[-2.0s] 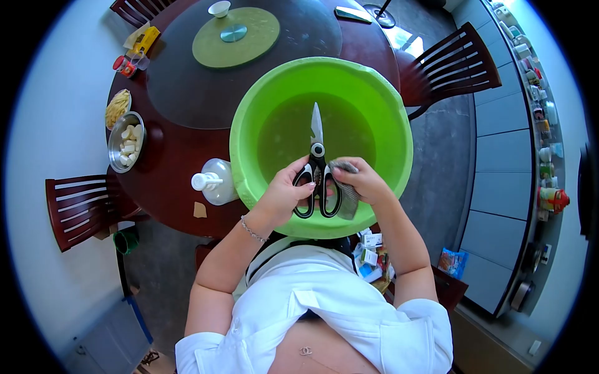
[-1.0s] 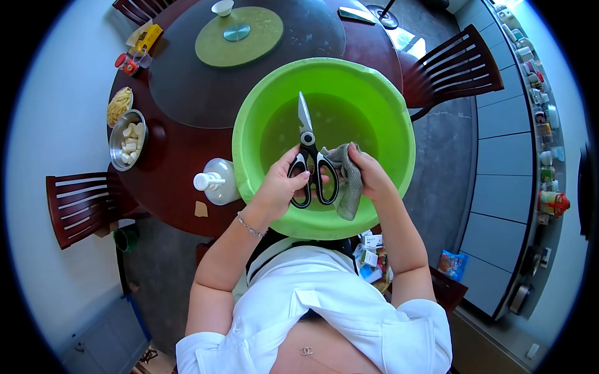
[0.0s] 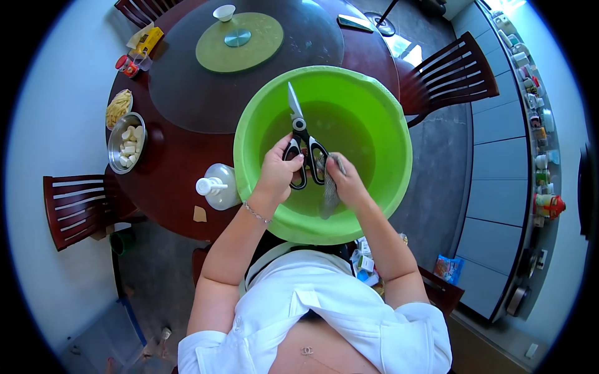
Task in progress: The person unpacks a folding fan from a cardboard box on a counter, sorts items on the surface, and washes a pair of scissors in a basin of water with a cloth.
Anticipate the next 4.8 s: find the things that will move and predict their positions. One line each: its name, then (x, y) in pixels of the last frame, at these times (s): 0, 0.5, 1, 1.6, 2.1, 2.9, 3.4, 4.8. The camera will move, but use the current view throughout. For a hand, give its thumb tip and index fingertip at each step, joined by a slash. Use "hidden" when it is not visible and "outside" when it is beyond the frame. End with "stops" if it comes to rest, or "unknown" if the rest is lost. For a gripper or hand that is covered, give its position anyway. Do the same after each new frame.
black-handled kitchen scissors: (300, 133) (309, 139) (307, 150) (301, 135) (313, 139) (312, 146) (309, 149) (307, 148)
grey dishcloth: (331, 189) (341, 186) (339, 188) (337, 185) (353, 163) (337, 138) stops
left hand: (306, 157)/(301, 135) (309, 149)/(311, 141) (308, 136)/(311, 147) (298, 119)/(303, 129) (308, 123)/(315, 138) (308, 130)/(314, 145) (308, 135)/(315, 149) (301, 131)/(311, 146)
right hand: (329, 153)/(322, 168) (329, 147)/(327, 164) (322, 157)/(330, 170) (335, 149)/(336, 166) (367, 117)/(354, 128) (336, 146)/(339, 139) (333, 150)/(332, 144) (333, 148)/(332, 138)

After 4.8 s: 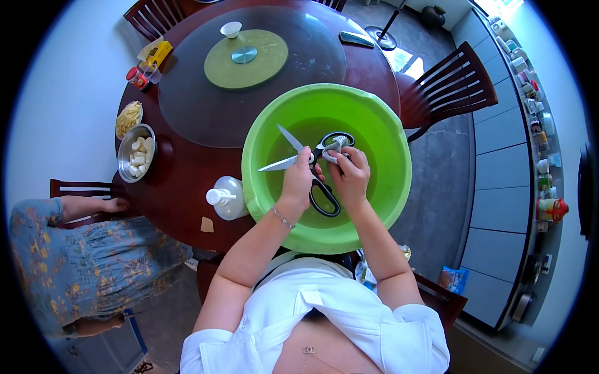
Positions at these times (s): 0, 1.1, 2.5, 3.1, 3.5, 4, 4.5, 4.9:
grey dishcloth: (335, 151) (333, 154) (326, 163) (327, 162) (326, 162) (341, 160) (341, 158) (350, 154)
right hand: (334, 162)/(333, 153) (332, 164)/(332, 158) (329, 175)/(321, 164) (331, 176)/(321, 166) (332, 175)/(322, 164) (344, 167)/(336, 156) (346, 167)/(338, 158) (353, 165)/(346, 155)

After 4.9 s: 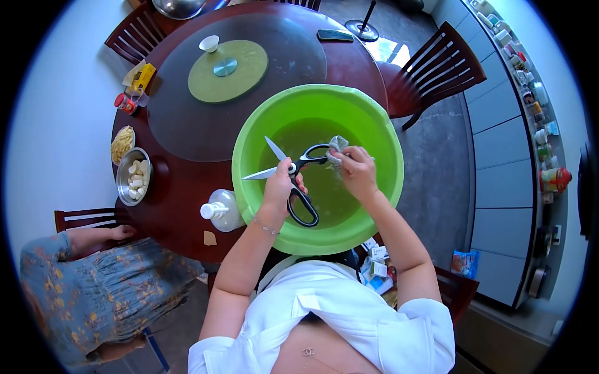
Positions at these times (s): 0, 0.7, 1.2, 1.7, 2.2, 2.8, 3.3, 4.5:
black-handled kitchen scissors: (294, 169) (293, 170) (292, 171) (294, 174) (304, 180) (306, 163) (305, 163) (318, 191)
grey dishcloth: (337, 152) (337, 154) (352, 172) (344, 185) (339, 191) (345, 178) (350, 166) (311, 168)
left hand: (287, 157)/(300, 168) (286, 158)/(299, 169) (285, 159)/(296, 170) (293, 161)/(303, 174) (308, 169)/(312, 185) (313, 176)/(315, 169) (310, 176)/(312, 164) (314, 208)/(322, 197)
right hand: (342, 163)/(333, 155) (344, 166)/(334, 156) (356, 153)/(355, 152) (341, 158)/(336, 159) (320, 175)/(326, 174) (333, 155)/(331, 156) (340, 142)/(341, 140) (315, 178)/(316, 173)

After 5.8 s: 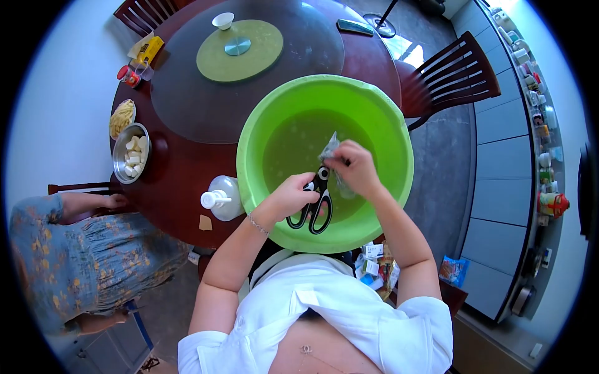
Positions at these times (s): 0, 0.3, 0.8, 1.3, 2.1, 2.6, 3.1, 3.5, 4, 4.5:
black-handled kitchen scissors: (321, 180) (322, 181) (325, 183) (326, 186) (324, 187) (322, 183) (326, 182) (329, 186) (327, 184) (333, 187)
grey dishcloth: (336, 162) (335, 163) (340, 156) (343, 153) (346, 150) (342, 172) (343, 164) (347, 162) (343, 175) (366, 151)
left hand: (317, 198)/(325, 190) (317, 200)/(326, 191) (321, 202)/(329, 191) (318, 205)/(328, 195) (318, 206)/(328, 195) (317, 201)/(327, 189) (320, 201)/(331, 189) (323, 205)/(334, 193) stops
right hand: (330, 159)/(333, 153) (332, 158)/(334, 153) (337, 154)/(340, 148) (339, 153)/(340, 148) (347, 136)/(350, 135) (341, 151)/(343, 149) (336, 149)/(341, 151) (342, 146)/(346, 145) (340, 152)/(346, 150) (375, 127)/(376, 127)

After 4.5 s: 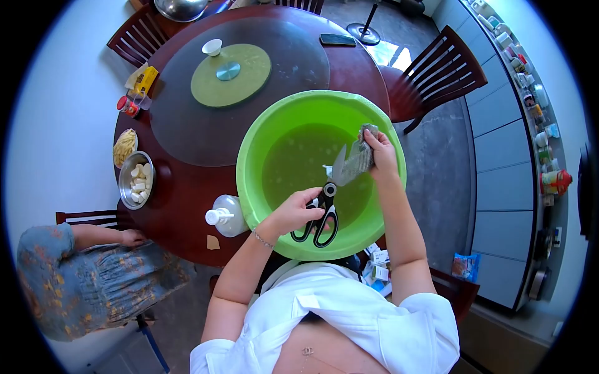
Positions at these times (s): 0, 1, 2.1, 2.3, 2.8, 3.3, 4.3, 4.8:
grey dishcloth: (357, 157) (333, 175) (331, 175) (333, 175) (335, 179) (342, 181) (331, 177) (331, 176)
left hand: (323, 212)/(333, 199) (317, 207)/(325, 198) stops
right hand: (363, 133)/(364, 133) (320, 175)/(335, 156) (321, 174)/(331, 161) (322, 175)/(332, 161) (322, 175)/(333, 164) (332, 163)/(335, 156) (317, 175)/(329, 158) (320, 176)/(328, 158)

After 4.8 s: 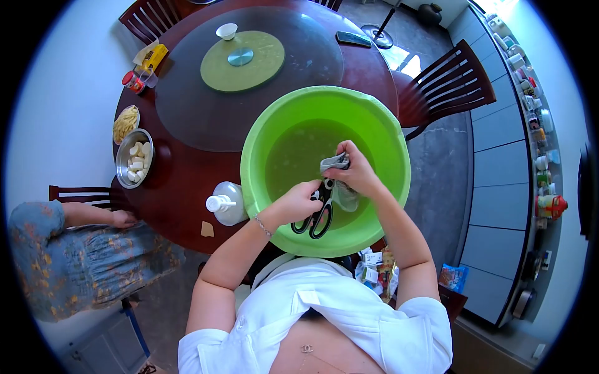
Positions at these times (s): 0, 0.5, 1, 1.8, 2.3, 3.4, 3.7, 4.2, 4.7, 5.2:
black-handled kitchen scissors: (327, 188) (325, 189) (324, 183) (323, 180) (323, 177) (324, 179) (327, 178) stops
grey dishcloth: (339, 174) (335, 175) (337, 167) (327, 164) (328, 159) (329, 159) (329, 157) (331, 164) (328, 157) (338, 158)
left hand: (320, 204)/(329, 193) (319, 204)/(325, 195) (320, 200)/(328, 189) (323, 196)/(330, 183) (323, 192)/(330, 180) (325, 195)/(331, 181) (329, 193)/(335, 182) (326, 192)/(332, 181) stops
right hand: (328, 173)/(338, 156) (323, 175)/(333, 155) (326, 169)/(332, 138) (319, 169)/(333, 142) (319, 166)/(332, 140) (321, 163)/(331, 141) (323, 159)/(333, 140) (324, 164)/(332, 139) (323, 163)/(330, 142) (332, 151)/(330, 135)

